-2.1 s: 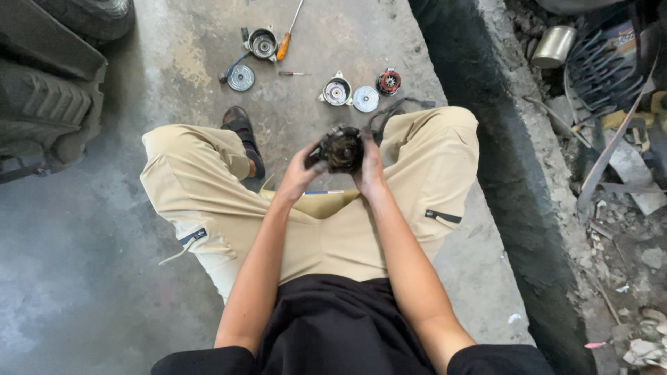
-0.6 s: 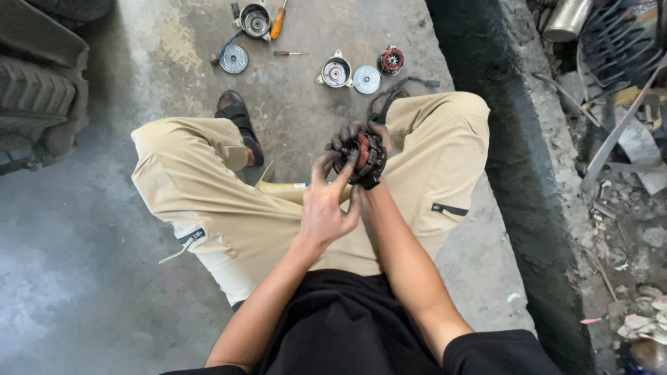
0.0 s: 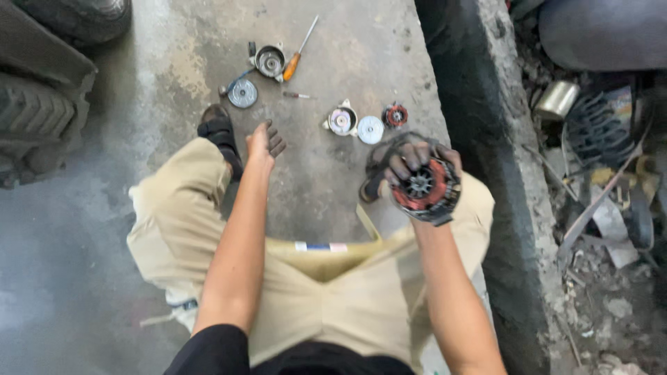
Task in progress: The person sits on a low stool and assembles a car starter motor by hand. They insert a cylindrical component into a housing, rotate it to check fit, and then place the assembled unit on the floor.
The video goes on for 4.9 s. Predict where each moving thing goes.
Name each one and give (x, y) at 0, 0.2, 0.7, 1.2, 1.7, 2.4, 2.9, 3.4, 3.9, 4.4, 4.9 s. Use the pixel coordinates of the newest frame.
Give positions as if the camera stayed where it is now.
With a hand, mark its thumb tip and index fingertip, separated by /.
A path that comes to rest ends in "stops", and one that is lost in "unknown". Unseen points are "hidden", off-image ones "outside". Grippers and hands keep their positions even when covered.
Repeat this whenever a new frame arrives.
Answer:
motor armature with red windings and black brush holder: (424, 187) (441, 168) (440, 204) (415, 174) (395, 167) (382, 189) (371, 194) (365, 187) (364, 182) (381, 173) (378, 177)
round metal motor housing with mounting ears: (270, 61) (270, 61) (270, 74) (283, 60) (345, 113) (346, 194) (336, 225) (333, 216) (321, 213) (329, 226) (326, 244)
left hand: (268, 117)/(271, 118) (274, 104)/(270, 110) (268, 102)/(263, 111) (271, 102)/(256, 88) (322, 144)/(310, 129) (349, 202)/(330, 161) (342, 210)/(312, 168) (333, 200)/(313, 155) (333, 202)/(312, 150) (358, 202)/(330, 161) (357, 208)/(330, 167)
right hand: (445, 149)/(427, 165) (455, 128)/(441, 147) (449, 172)/(439, 191) (428, 142)/(407, 159) (406, 129)/(384, 145) (387, 153)/(383, 155) (377, 161)/(378, 152) (371, 159)/(371, 151) (389, 144)/(368, 148) (400, 135)/(383, 138) (396, 135)/(375, 141)

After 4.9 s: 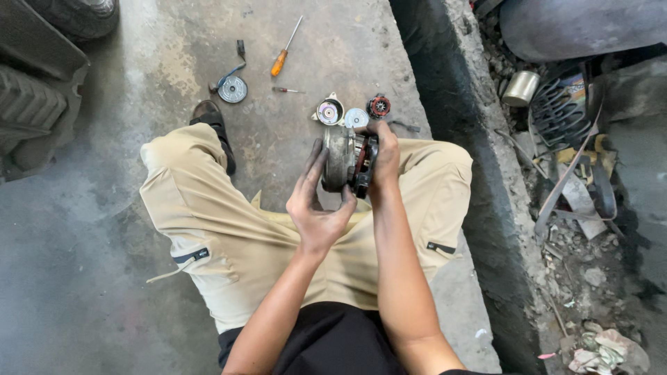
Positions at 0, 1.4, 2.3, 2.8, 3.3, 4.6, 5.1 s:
motor armature with red windings and black brush holder: (364, 164) (390, 174) (374, 178) (372, 180) (348, 179) (339, 180) (338, 179)
round metal motor housing with mounting ears: (339, 158) (304, 156) (307, 158) (314, 165) (298, 168) stops
left hand: (348, 186)/(322, 148) (301, 174)/(274, 145) (300, 167)/(277, 144) (308, 171)/(294, 145) (296, 168)/(280, 149) (297, 165)/(282, 145) (295, 165)/(279, 142)
right hand: (377, 124)/(359, 131) (404, 142)/(389, 146) (383, 145)/(374, 157) (381, 149)/(368, 159) (350, 147)/(331, 160) (340, 143)/(322, 159) (342, 142)/(322, 158)

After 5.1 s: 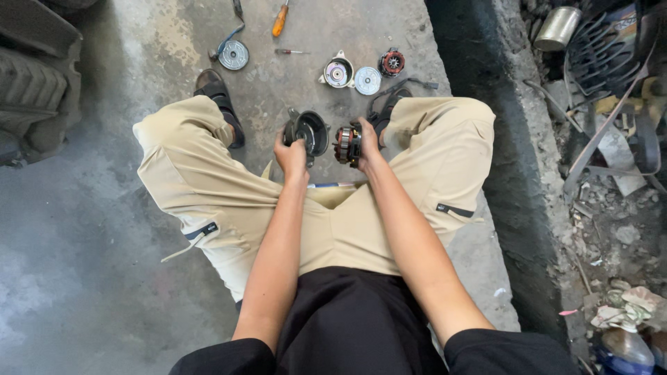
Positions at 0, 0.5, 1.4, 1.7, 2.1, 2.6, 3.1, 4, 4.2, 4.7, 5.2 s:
motor armature with red windings and black brush holder: (348, 144) (359, 141) (362, 140) (358, 139) (358, 136) (363, 138) (362, 139) (361, 137) stops
left hand: (302, 130)/(285, 107) (306, 130)/(288, 103) (303, 132)/(286, 100) stops
right hand: (351, 102)/(330, 122) (355, 98)/(341, 116) (358, 96)/(344, 110) (354, 94)/(342, 111) (358, 92)/(337, 102) (362, 92)/(342, 102) (361, 93)/(346, 108) (359, 93)/(353, 111) stops

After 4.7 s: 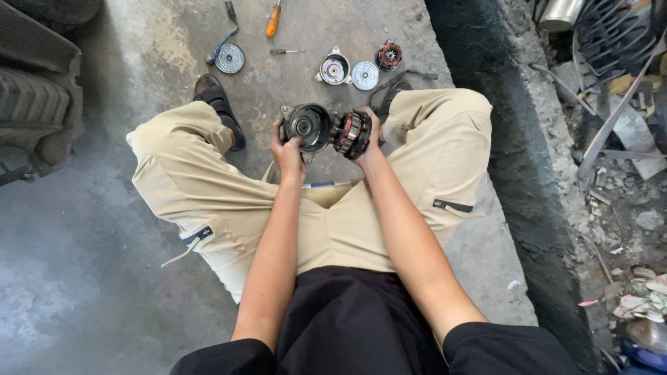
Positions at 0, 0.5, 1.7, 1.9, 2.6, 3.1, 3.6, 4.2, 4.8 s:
left hand: (302, 129)/(280, 96) (302, 130)/(280, 97) (308, 123)/(301, 83) (305, 118)/(302, 81) (322, 113)/(306, 83) (319, 111)/(309, 85) (311, 110)/(308, 85) (292, 112)/(296, 82) (319, 119)/(312, 89)
right hand: (353, 87)/(347, 104) (351, 90)/(345, 107) (357, 91)/(346, 104) (354, 88)/(344, 105) (351, 85)/(328, 109) (352, 86)/(334, 109) (351, 86)/(335, 108) (356, 83)/(335, 103) (354, 87)/(339, 107)

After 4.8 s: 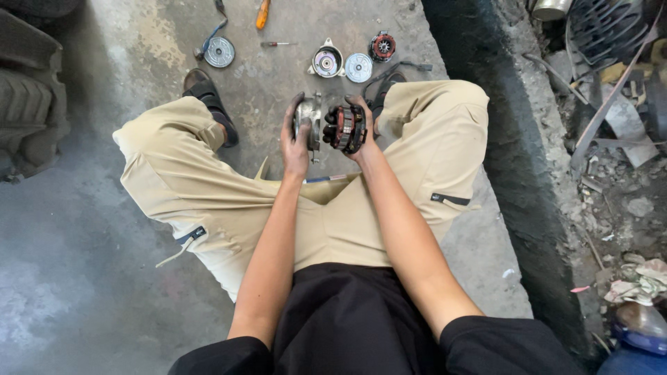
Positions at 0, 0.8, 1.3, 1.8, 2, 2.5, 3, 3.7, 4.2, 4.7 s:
motor armature with red windings and black brush holder: (348, 128) (342, 127) (352, 126) (351, 128) (352, 127) (358, 119) (348, 117) (343, 110) (342, 91) (351, 82)
round metal motor housing with mounting ears: (308, 123) (306, 126) (298, 122) (297, 125) (296, 126) (263, 30) outside (245, 78) (258, 100) (277, 75)
left hand: (311, 113)/(303, 82) (300, 106)/(299, 79) (262, 106)/(278, 80) (261, 109)/(277, 80) (259, 110)/(276, 79) (299, 55)/(288, 7) (292, 17)/outside (218, 62)/(240, 49) (244, 88)/(244, 74) (269, 65)/(266, 50)
right hand: (346, 79)/(331, 100) (342, 81)/(321, 100) (345, 78)/(326, 98) (345, 81)/(327, 102) (345, 82)/(327, 102) (361, 72)/(340, 86) (352, 71)/(332, 85) (358, 61)/(343, 89) (365, 43)/(341, 53) (367, 45)/(345, 45)

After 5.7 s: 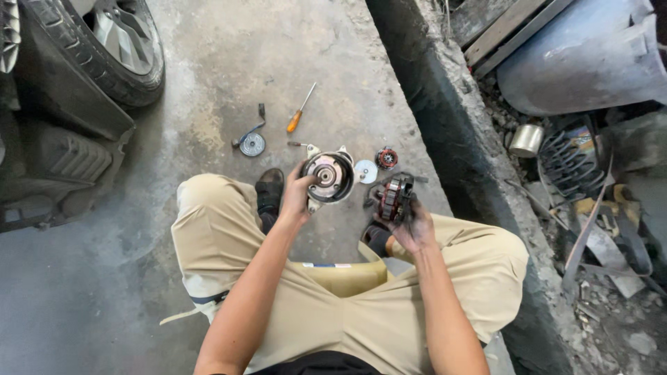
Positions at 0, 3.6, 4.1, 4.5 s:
motor armature with red windings and black brush holder: (395, 198) hidden hidden (379, 187)
round metal motor housing with mounting ears: (328, 176) hidden (270, 108) (303, 144)

